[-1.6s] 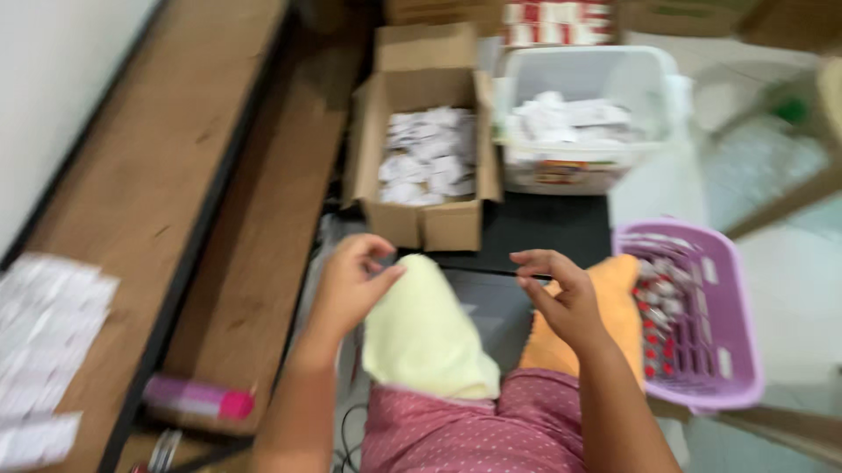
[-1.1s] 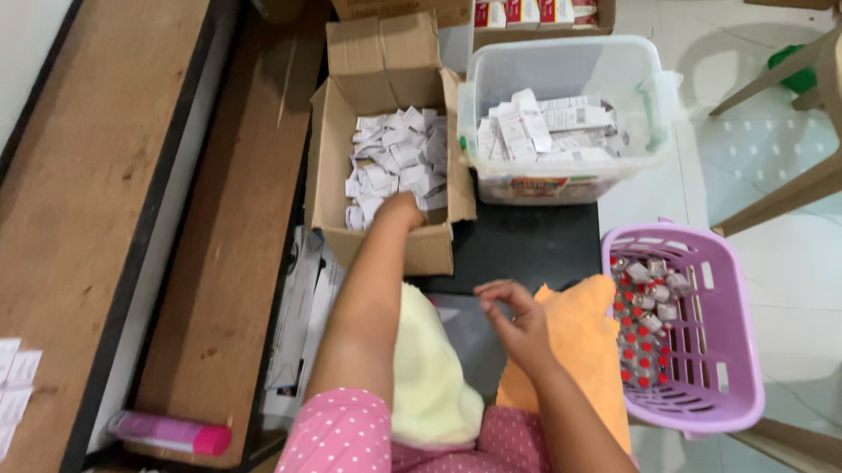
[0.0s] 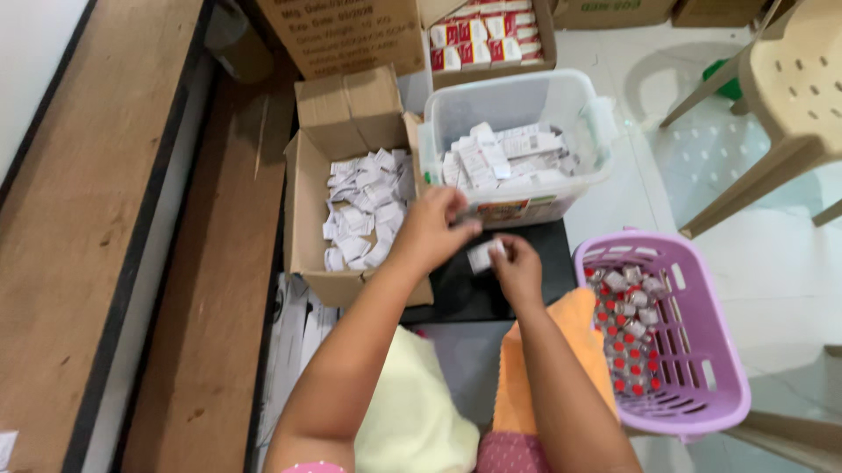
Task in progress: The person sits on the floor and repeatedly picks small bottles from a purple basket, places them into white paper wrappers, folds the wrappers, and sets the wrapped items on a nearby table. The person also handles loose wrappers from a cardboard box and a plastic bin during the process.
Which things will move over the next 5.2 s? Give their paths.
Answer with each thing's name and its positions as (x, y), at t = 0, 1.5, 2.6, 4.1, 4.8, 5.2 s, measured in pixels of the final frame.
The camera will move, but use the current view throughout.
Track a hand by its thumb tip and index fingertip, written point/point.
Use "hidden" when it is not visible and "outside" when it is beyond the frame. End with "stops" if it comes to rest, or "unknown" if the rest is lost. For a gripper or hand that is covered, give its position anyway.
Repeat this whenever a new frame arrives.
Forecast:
small white medicine carton: hidden (446, 262) (454, 265) (468, 278) (466, 280) (469, 264)
left hand: (475, 230)/(459, 209) (454, 280)/(446, 254) (466, 306)/(447, 250) (482, 297)/(456, 251) (460, 268)/(458, 256) (479, 279)/(468, 257)
right hand: (490, 249)/(494, 239) (442, 274)/(451, 233) (453, 290)/(466, 228) (479, 257)/(476, 251) (470, 315)/(460, 255) (479, 264)/(475, 244)

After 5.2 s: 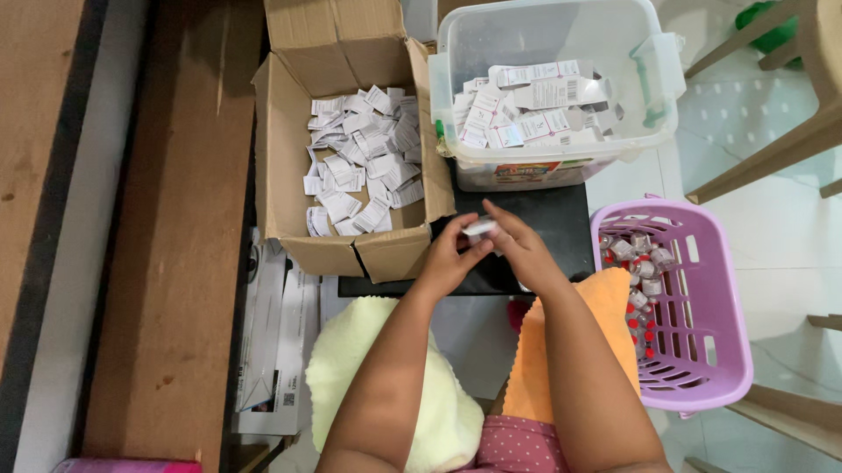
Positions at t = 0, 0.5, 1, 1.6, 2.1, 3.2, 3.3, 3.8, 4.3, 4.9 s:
small white medicine carton: (479, 229) (496, 227) (501, 225) (524, 242) (508, 202) (486, 213) (482, 211) (488, 209) (490, 199) (490, 199)
folded paper leaflet: (514, 231) (514, 231) (514, 231) (514, 231) (514, 231) (514, 231) (514, 231) (514, 231) (503, 245) (513, 272)
red-capped glass vial: hidden hidden hidden hidden hidden (537, 233) (537, 237) (539, 241) (520, 240) (554, 237)
left hand: (489, 246)/(475, 218) (472, 230)/(475, 206) (480, 238)/(483, 204) (500, 275)/(484, 229) (482, 257)/(454, 210) (492, 245)/(467, 192) (488, 236)/(467, 191) (479, 230)/(475, 207) (499, 262)/(486, 245) (498, 262)/(503, 257)
right hand: (493, 231)/(487, 206) (519, 209)/(497, 217) (513, 213)/(497, 219) (775, 234)/(787, 236) (625, 255)/(623, 261) (527, 232)/(541, 222) (528, 236)/(544, 229) (531, 213)/(542, 218) (511, 251)/(515, 237) (553, 208)/(549, 210)

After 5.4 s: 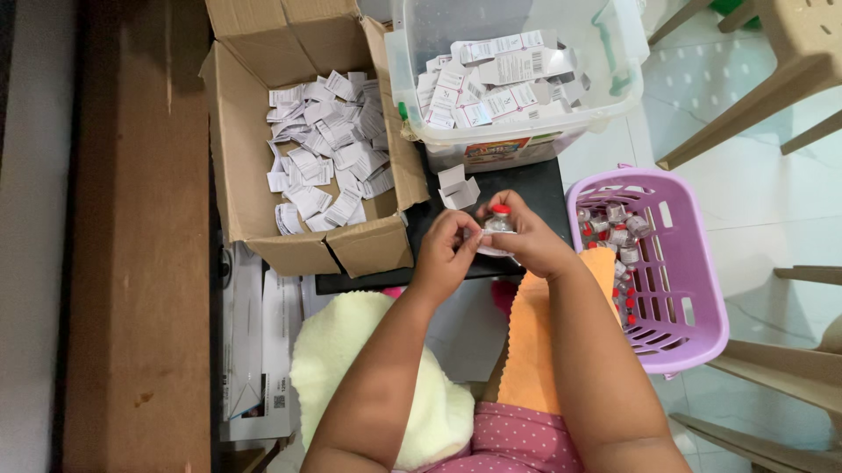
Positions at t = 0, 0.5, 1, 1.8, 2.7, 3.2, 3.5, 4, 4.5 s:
small white medicine carton: (459, 191) (459, 191) (459, 191) (459, 191) (457, 194) (448, 203) (444, 202) (456, 208) (469, 201)
folded paper leaflet: (491, 246) (479, 224) (448, 210) (453, 212) hidden hidden hidden hidden hidden
red-capped glass vial: (499, 222) (491, 215) (465, 210) (469, 202) (480, 191) (464, 197) (465, 197) (479, 208) (474, 202)
left hand: (479, 236)/(474, 233) (493, 240)/(470, 212) (450, 228)/(452, 206) (460, 222)/(451, 200) (479, 222)/(432, 183) (465, 215)/(444, 191) (464, 215)/(445, 193) (472, 224)/(455, 192) (478, 229)/(458, 202)
right hand: (487, 240)/(493, 209) (495, 215)/(498, 191) (489, 227)/(481, 181) (481, 215)/(476, 184) (472, 201)/(486, 167) (458, 210)/(464, 176) (456, 211)/(463, 181) (465, 212)/(472, 190) (504, 191)/(507, 170)

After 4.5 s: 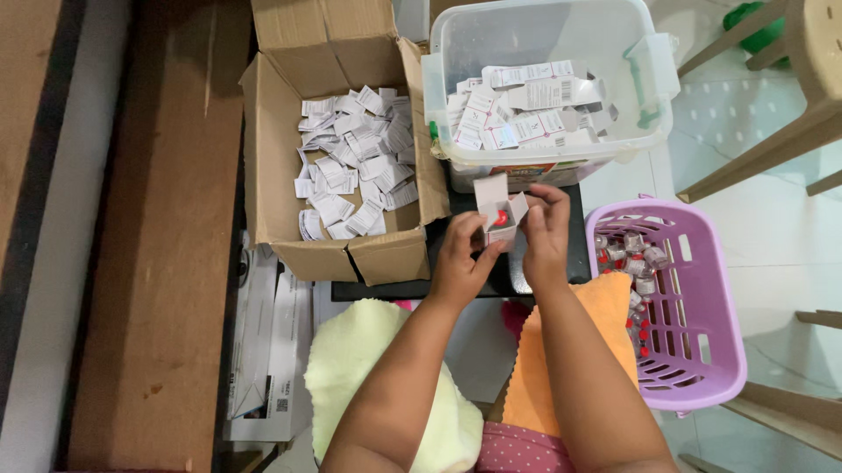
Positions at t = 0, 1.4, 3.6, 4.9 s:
small white medicine carton: (500, 218) (503, 237) hidden hidden
right hand: (531, 211)/(535, 190) (523, 216)/(512, 213) (491, 387)/(483, 358) (570, 318)/(572, 310)

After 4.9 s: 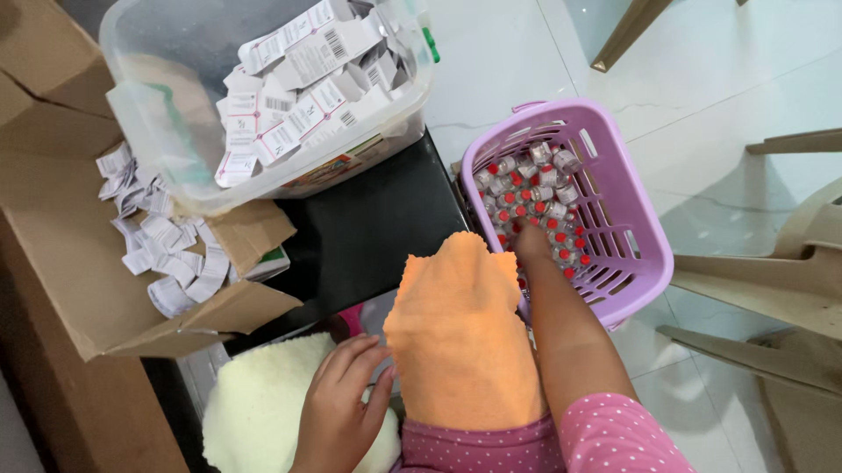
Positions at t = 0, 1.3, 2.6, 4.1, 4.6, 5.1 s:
small white medicine carton: hidden hidden (258, 386) outside outside outside
left hand: (390, 371)/(383, 349) (361, 394)/(350, 372) (272, 426)/(213, 367) outside outside outside
right hand: (513, 238)/(516, 228) (331, 235)/(328, 183) (311, 428)/(281, 375) outside outside outside

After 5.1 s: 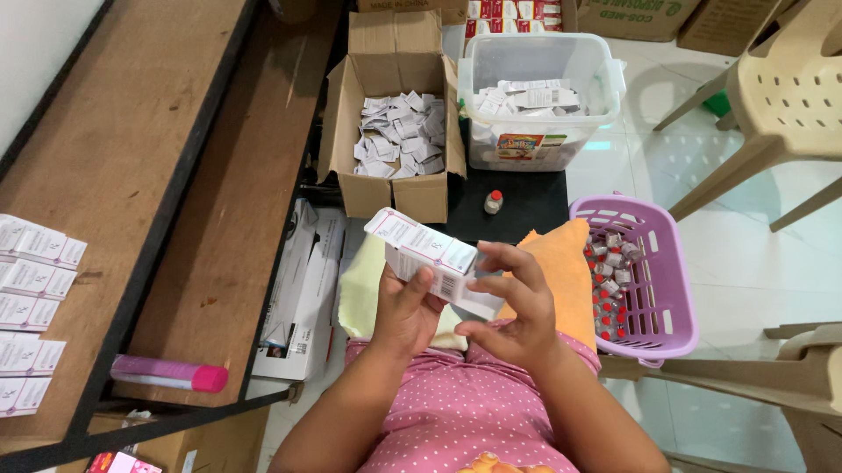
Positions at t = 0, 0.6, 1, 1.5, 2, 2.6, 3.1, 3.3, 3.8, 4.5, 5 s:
red-capped glass vial: (493, 202) (493, 202) (493, 202) (493, 202) (493, 202) (493, 202) (490, 212) (488, 210) (469, 209) (445, 273) (442, 273)
small white medicine carton: (432, 259) (435, 264) (432, 264) (399, 289) (357, 269) (394, 283) (405, 284) (400, 281) (420, 255) (420, 277) (433, 277)
folded paper leaflet: hidden hidden hidden hidden hidden (470, 158) (500, 203) (484, 203) (453, 198) (436, 260) hidden
left hand: (423, 271)/(421, 235) (414, 279)/(427, 236) (422, 284)/(422, 234) (409, 288)/(382, 263) (378, 275)/(342, 248) (416, 297)/(388, 259) (427, 303)/(404, 260) (422, 298)/(396, 256) (411, 274)/(406, 230) (431, 289)/(420, 242) (442, 288)/(427, 241)
right hand: (459, 324)/(475, 285) (466, 307)/(475, 296) (470, 295)/(479, 284) (435, 293)/(427, 276) (408, 189)/(392, 172) (478, 159)/(480, 154) (509, 211)/(502, 198) (491, 222)/(488, 200) (468, 232)/(474, 199) (457, 288)/(443, 259) (452, 283)/(441, 261)

